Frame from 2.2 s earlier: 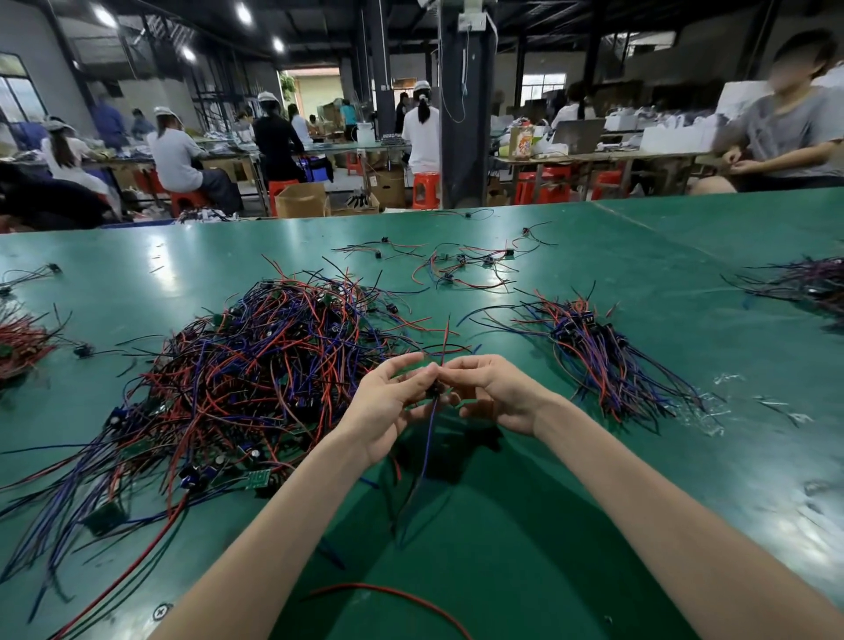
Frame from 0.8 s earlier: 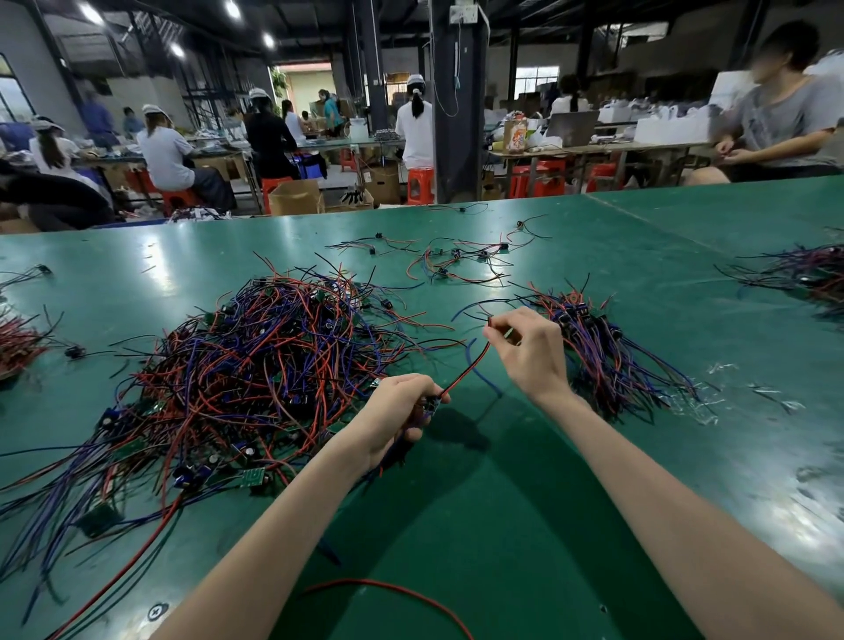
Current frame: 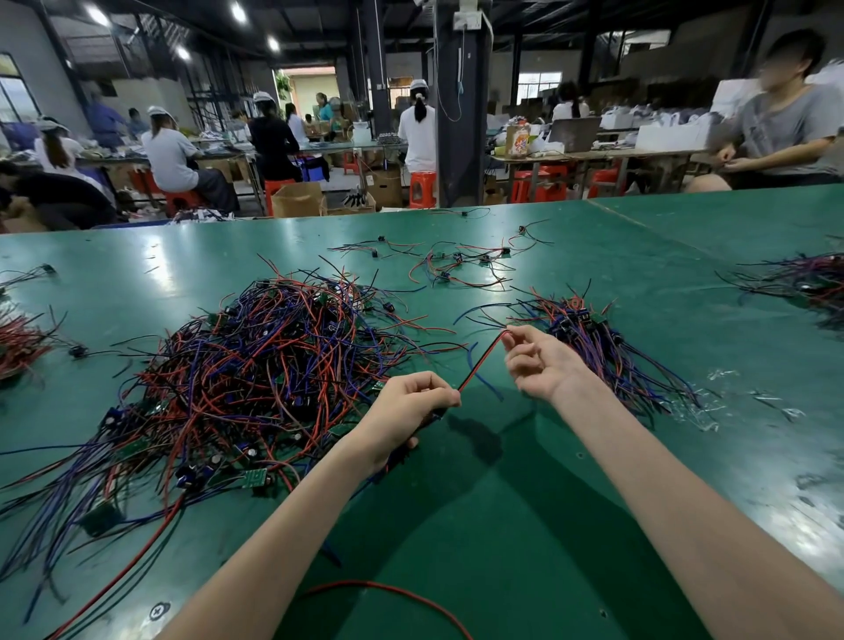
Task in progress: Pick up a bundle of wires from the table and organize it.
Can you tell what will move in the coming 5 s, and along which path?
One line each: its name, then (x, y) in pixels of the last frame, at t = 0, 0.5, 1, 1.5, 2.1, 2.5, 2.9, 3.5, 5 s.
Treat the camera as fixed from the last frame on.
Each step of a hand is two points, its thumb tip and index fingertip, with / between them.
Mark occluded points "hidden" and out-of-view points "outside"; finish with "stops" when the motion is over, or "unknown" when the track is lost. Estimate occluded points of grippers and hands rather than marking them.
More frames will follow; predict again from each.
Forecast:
small circuit module with wire leads: (439, 410) (437, 407) (439, 367) (402, 344) (391, 342) (361, 326) (336, 324) (340, 331) (377, 337)
left hand: (460, 397)/(454, 404) (454, 385)/(457, 399) (445, 380)/(447, 359) (420, 353)/(399, 339) (411, 353)/(389, 336) (377, 332)/(357, 316) (352, 328)/(330, 315) (354, 336)/(337, 324) (392, 344)/(373, 332)
right hand: (503, 329)/(511, 337) (506, 315)/(505, 335) (509, 315)/(506, 334) (424, 349)/(416, 363) (409, 372)/(410, 389) (406, 394)/(401, 401) (414, 411)/(404, 415) (386, 411)/(371, 408) (427, 350)/(425, 369)

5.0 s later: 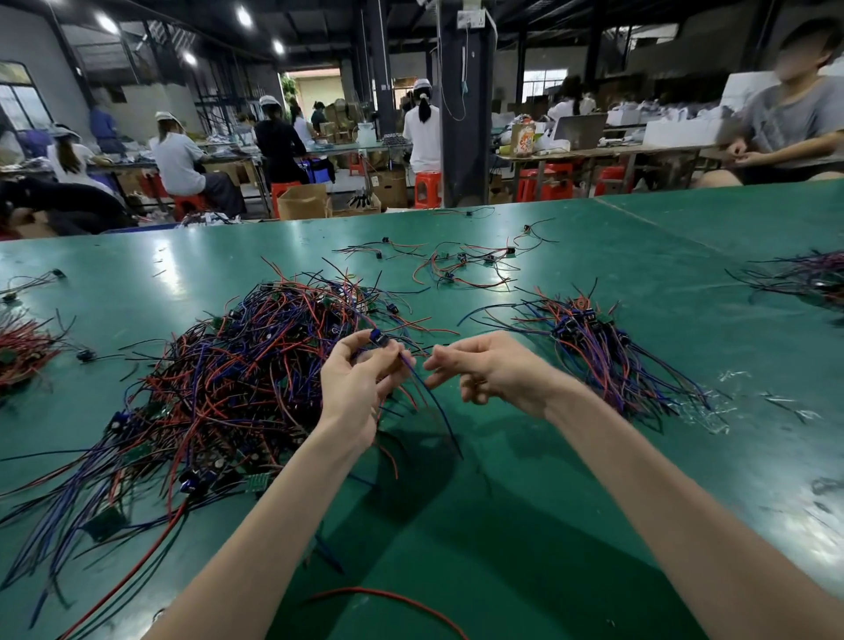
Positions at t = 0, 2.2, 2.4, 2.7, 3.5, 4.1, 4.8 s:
small circuit module with wire leads: hidden (310, 349) (399, 291) (461, 321) (464, 382) (460, 396) (445, 410)
right hand: (430, 352)/(427, 372) (303, 341)/(300, 359) (401, 289)/(379, 298) (463, 322)/(440, 312) (455, 362)/(449, 371) (447, 379)/(451, 376) (505, 327)/(511, 337)

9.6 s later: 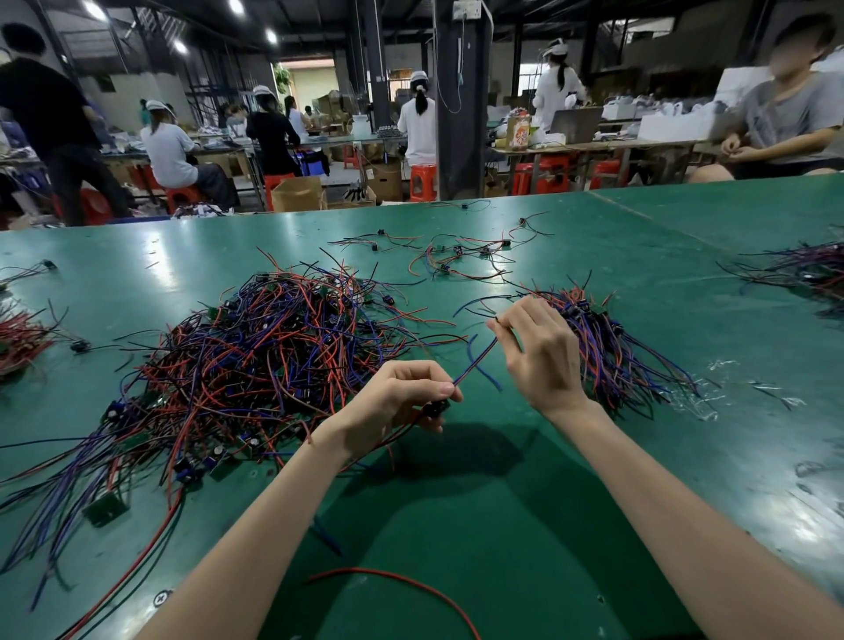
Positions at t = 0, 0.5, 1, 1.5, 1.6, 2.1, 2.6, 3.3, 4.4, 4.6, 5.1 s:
small circuit module with wire leads: (434, 408) (432, 408) (436, 404) (460, 377) (450, 365) (419, 339) (400, 328) (365, 316) (346, 309) (350, 311) (360, 325)
left hand: (453, 392)/(454, 400) (451, 394)/(451, 402) (454, 387)/(456, 399) (458, 389)/(466, 380) (450, 376)/(458, 368) (425, 347)/(420, 338) (405, 335)/(396, 325) (374, 327)/(357, 313) (357, 318)/(336, 301) (360, 323)/(340, 304) (368, 338)/(351, 321)
right hand: (495, 316)/(509, 330) (503, 322)/(509, 329) (512, 317)/(517, 323) (541, 283)/(508, 326) (537, 286)/(502, 334) (413, 375)/(413, 383) (411, 384)/(414, 386) (414, 403)/(421, 406) (412, 410)/(409, 405) (395, 414)/(389, 409) (397, 425)/(392, 422)

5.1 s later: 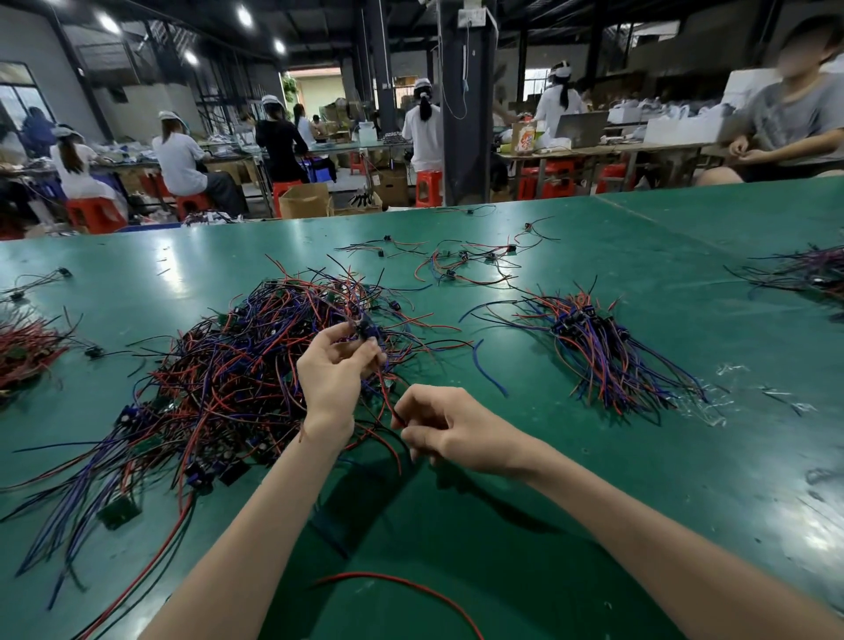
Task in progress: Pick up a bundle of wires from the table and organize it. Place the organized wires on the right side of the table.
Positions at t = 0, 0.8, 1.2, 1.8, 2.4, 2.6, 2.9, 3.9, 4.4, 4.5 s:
small circuit module with wire leads: (367, 331) (367, 326) (412, 340) (566, 262) hidden hidden hidden hidden hidden hidden
left hand: (374, 344)/(358, 327) (377, 336)/(359, 324) (421, 352)/(406, 337) (435, 370)/(432, 358) (430, 404)/(442, 405) (422, 404)/(435, 406) (421, 407)/(433, 408) (428, 407)/(439, 408) (428, 407)/(431, 367) (430, 408)/(433, 369)
right hand: (403, 431)/(398, 428) (420, 433)/(413, 425) (420, 379)/(418, 394) (564, 287)/(558, 293) (452, 333)/(440, 333) (393, 358)/(376, 355) (397, 365)/(393, 356) (407, 320)/(413, 352) (371, 369)/(371, 368) (379, 366)/(377, 371)

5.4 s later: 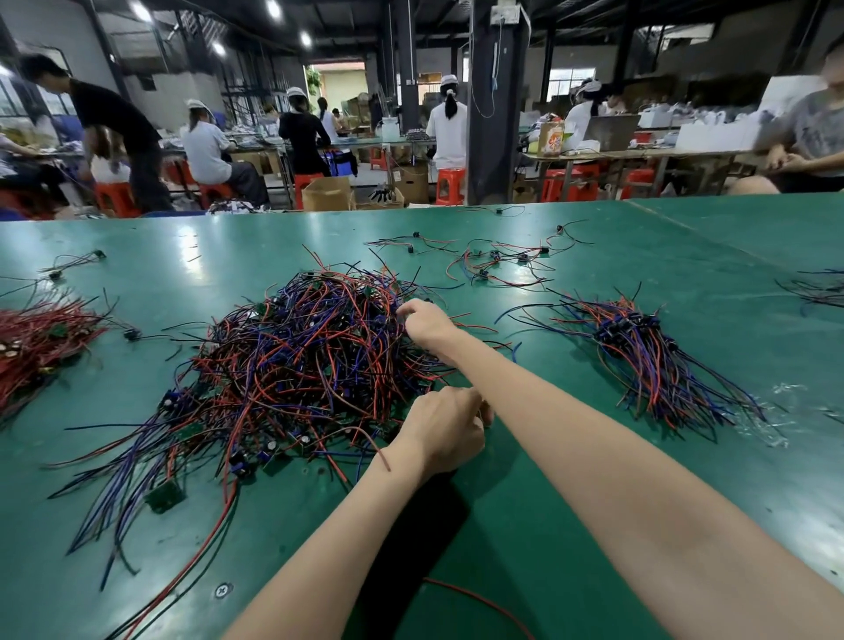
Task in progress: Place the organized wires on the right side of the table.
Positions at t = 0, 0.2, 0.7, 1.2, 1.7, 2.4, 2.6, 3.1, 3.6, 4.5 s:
small circuit module with wire leads: hidden (393, 320) (434, 269) (433, 265) (480, 353) (470, 393) (473, 394) (480, 387) (488, 400) (489, 410)
left hand: (468, 415)/(476, 421) (472, 416)/(488, 412) (466, 413)/(485, 411) (458, 374)/(471, 371) (466, 348)/(463, 337) (475, 358)/(474, 362) (476, 362)/(473, 362) (476, 354)/(477, 357) (455, 335)/(454, 342) (385, 308)/(388, 321)
right hand: (417, 323)/(396, 316) (404, 328)/(391, 321) (441, 288)/(426, 261) (441, 273)/(436, 260) (486, 366)/(479, 359) (458, 374)/(454, 397) (462, 370)/(458, 396) (471, 360)/(461, 382) (472, 379)/(471, 398) (470, 393)/(474, 413)

